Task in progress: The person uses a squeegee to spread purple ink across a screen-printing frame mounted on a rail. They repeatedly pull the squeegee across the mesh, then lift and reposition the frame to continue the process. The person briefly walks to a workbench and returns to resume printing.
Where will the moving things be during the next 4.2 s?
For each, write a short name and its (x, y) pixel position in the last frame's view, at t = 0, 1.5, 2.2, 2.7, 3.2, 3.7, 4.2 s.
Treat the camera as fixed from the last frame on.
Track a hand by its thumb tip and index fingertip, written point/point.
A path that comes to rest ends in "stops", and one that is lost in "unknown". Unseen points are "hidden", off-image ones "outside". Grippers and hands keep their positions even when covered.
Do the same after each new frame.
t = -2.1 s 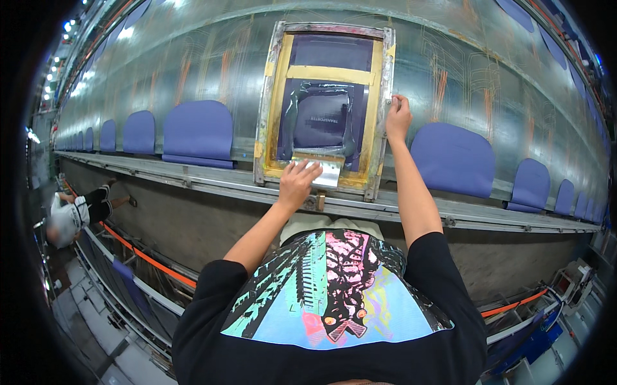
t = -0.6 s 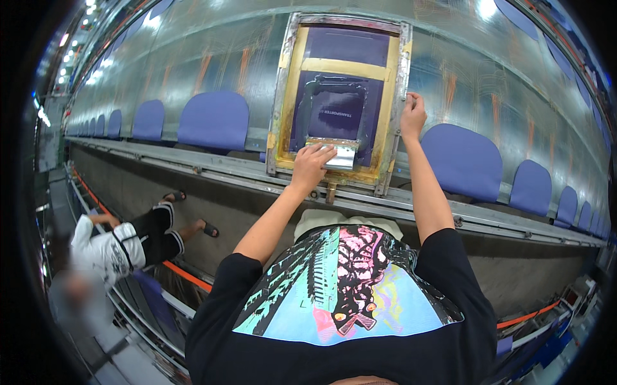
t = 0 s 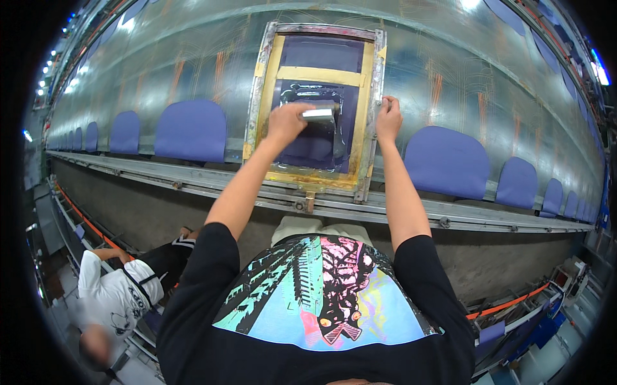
metal screen-printing frame with yellow tape: (315, 106) (312, 111) (312, 107) (315, 106) (300, 96) (298, 99) (315, 101)
metal-handled squeegee: (314, 115) (300, 180) (305, 140) (310, 156) (289, 150) (297, 104) (308, 143)
left hand: (303, 120)/(313, 110) (290, 186)/(302, 174) (296, 142)/(309, 136) (301, 168)/(311, 150) (281, 162)/(292, 146) (286, 111)/(296, 100) (301, 150)/(313, 141)
right hand: (386, 99)/(385, 99) (379, 105)/(379, 104) (380, 102)/(380, 100) (382, 94)/(382, 93) (364, 87)/(364, 87) (364, 92)/(363, 92) (384, 92)/(384, 92)

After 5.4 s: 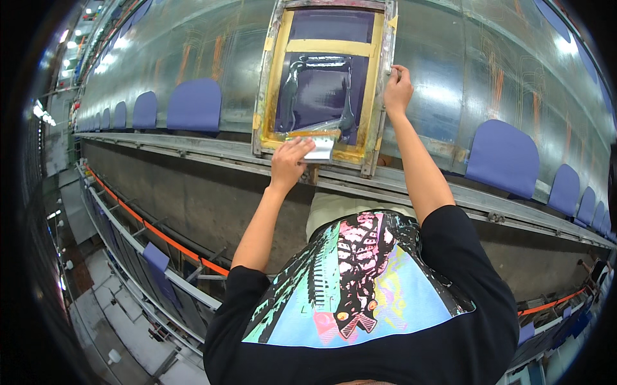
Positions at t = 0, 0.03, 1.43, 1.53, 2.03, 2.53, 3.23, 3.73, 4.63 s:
metal screen-printing frame with yellow tape: (325, 79) (323, 78) (300, 112) (293, 104) (288, 78) (288, 73) (275, 81) (284, 82) (280, 82)
metal-handled squeegee: (311, 146) (310, 148) (291, 151) (287, 141) (286, 113) (285, 79) (267, 107) (282, 107) (278, 89)
left hand: (305, 159)/(315, 142) (302, 160)/(313, 144) (284, 161)/(292, 150) (281, 151)/(289, 139) (280, 124)/(287, 110) (275, 84)/(282, 76) (261, 115)/(267, 105) (278, 115)/(283, 105) (273, 92)/(279, 88)
right hand: (396, 70)/(395, 68) (394, 68)/(393, 67) (351, 105)/(353, 105) (343, 95)/(344, 94) (334, 64)/(334, 64) (334, 61)/(335, 61) (321, 63)/(322, 63) (325, 71)/(325, 72) (321, 73)/(321, 73)

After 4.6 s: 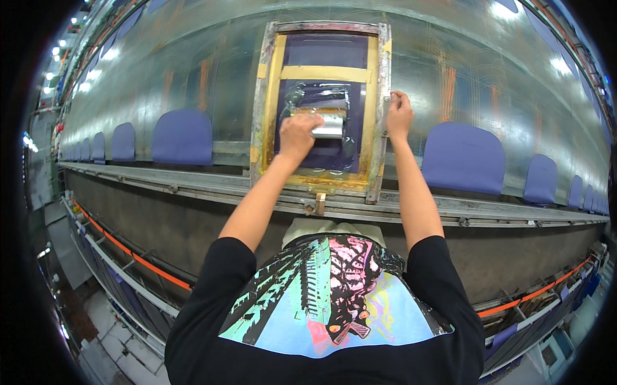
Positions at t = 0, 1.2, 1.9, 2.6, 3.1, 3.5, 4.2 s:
metal screen-printing frame with yellow tape: (322, 106) (569, 208) (568, 210) (567, 206) stops
metal-handled squeegee: (320, 123) (547, 268) (563, 231) (550, 259) (538, 268) (566, 211) (553, 259)
left hand: (311, 127)/(322, 122) (538, 277)/(551, 268) (557, 238)/(565, 230) (540, 270)/(555, 257) (529, 278)/(543, 267) (559, 220)/(569, 209) (544, 269)/(557, 258)
right hand: (394, 95)/(393, 94) (591, 198)/(588, 193) (592, 196)/(590, 192) (598, 196)/(595, 191) (588, 191)/(585, 187) (588, 189)/(585, 184) (599, 194)/(596, 189)

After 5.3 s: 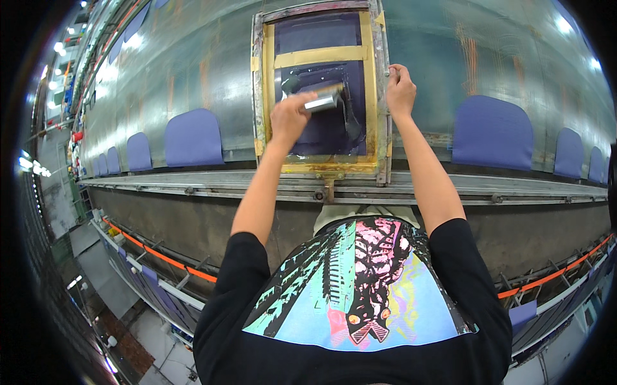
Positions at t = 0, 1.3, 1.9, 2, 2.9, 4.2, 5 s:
metal screen-printing frame with yellow tape: (321, 91) (321, 89) (322, 87) (319, 88) (296, 88) (257, 91) (267, 48)
metal-handled squeegee: (318, 100) (318, 148) (320, 85) (319, 95) (299, 139) (248, 143) (263, 128)
left hand: (305, 109)/(315, 95) (314, 162)/(323, 143) (310, 94)/(319, 81) (309, 100)/(320, 89) (296, 153)/(298, 136) (243, 152)/(249, 139) (255, 148)/(264, 121)
right hand: (394, 69)/(392, 68) (392, 73)/(391, 71) (393, 71)/(393, 70) (391, 73)/(391, 72) (367, 66)/(367, 65) (326, 56)/(330, 55) (364, 20)/(363, 21)

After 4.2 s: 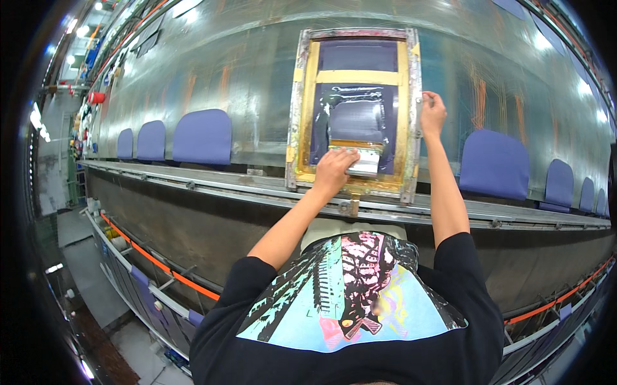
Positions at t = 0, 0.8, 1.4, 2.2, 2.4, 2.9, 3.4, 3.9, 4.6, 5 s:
metal screen-printing frame with yellow tape: (356, 112) (398, 79) (395, 80) (363, 102) (349, 103) (335, 84) (327, 82) (281, 111) (341, 100) (345, 104)
metal-handled squeegee: (354, 159) (397, 147) (393, 76) (364, 150) (349, 153) (324, 138) (322, 98) (273, 156) (325, 154) (343, 110)
left hand: (345, 167)/(358, 155) (387, 164)/(402, 142) (382, 84)/(392, 73) (358, 163)/(369, 146) (341, 167)/(352, 150) (315, 152)/(328, 136) (313, 102)/(324, 96) (271, 166)/(275, 153) (317, 166)/(330, 153) (331, 115)/(343, 104)
right hand: (426, 94)/(426, 93) (466, 78)/(463, 77) (457, 76)/(455, 75) (429, 88)/(428, 87) (415, 93)/(414, 92) (400, 72)/(398, 72) (392, 70)/(391, 70) (343, 87)/(345, 86) (395, 93)/(394, 92) (404, 101)/(402, 99)

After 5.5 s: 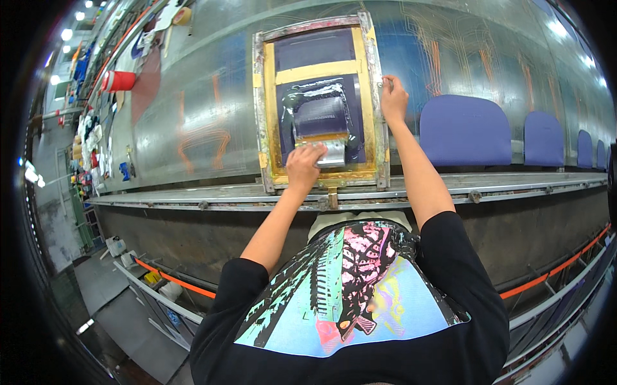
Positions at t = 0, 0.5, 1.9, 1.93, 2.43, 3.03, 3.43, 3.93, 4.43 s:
metal screen-printing frame with yellow tape: (320, 104) (337, 130) (275, 183) (275, 195) (214, 332) (126, 302) (119, 300) (100, 273) (93, 256)
metal-handled squeegee: (321, 152) (282, 142) (251, 215) (252, 225) (202, 336) (150, 328) (142, 320) (116, 293) (112, 280)
left hand: (313, 157)/(325, 148) (289, 152)/(279, 157) (235, 216)/(247, 210) (237, 224)/(248, 217) (187, 335)/(198, 327) (148, 334)/(152, 329) (141, 326)/(145, 321) (116, 299)/(119, 296) (109, 286)/(113, 283)
right hand: (386, 79)/(386, 78) (415, 109)/(413, 105) (358, 169)/(356, 163) (363, 183)/(362, 175) (285, 356)/(287, 345) (111, 264)/(111, 261) (100, 271)/(101, 269) (88, 245)/(89, 243) (82, 234)/(83, 233)

